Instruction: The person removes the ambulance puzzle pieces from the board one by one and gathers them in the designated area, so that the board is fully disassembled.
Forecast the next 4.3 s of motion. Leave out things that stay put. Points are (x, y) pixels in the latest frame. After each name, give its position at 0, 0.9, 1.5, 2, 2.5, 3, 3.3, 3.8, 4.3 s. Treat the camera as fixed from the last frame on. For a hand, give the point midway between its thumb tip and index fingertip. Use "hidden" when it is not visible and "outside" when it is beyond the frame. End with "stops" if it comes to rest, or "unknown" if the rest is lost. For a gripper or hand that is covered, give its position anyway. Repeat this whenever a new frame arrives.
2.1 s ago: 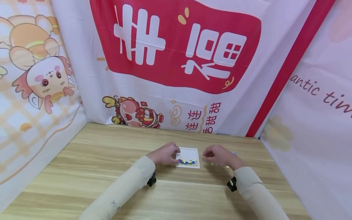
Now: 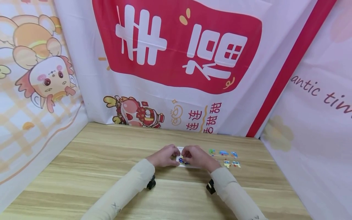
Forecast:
puzzle piece with dark blue stripe: (181, 161) (212, 163) (218, 174) stops
right hand: (180, 158) (210, 159) (216, 169) (215, 169) (202, 165) (191, 160) (191, 160) (188, 161) (188, 161)

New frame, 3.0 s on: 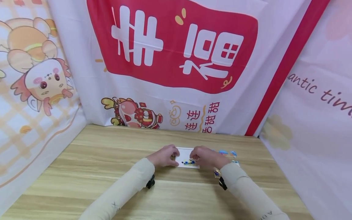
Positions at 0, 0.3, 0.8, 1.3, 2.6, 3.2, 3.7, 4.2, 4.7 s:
edge puzzle piece with blue wheel: (186, 163) (186, 163) (186, 162) (187, 162) (221, 162) (228, 174) stops
right hand: (190, 160) (190, 160) (187, 161) (187, 161) (219, 158) (228, 171) (228, 171) (208, 162) (192, 160)

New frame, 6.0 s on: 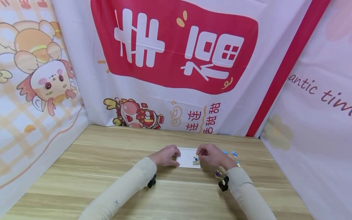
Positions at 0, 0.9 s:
corner puzzle piece with blue wheel: (196, 160) (237, 164)
right hand: (196, 156) (237, 161)

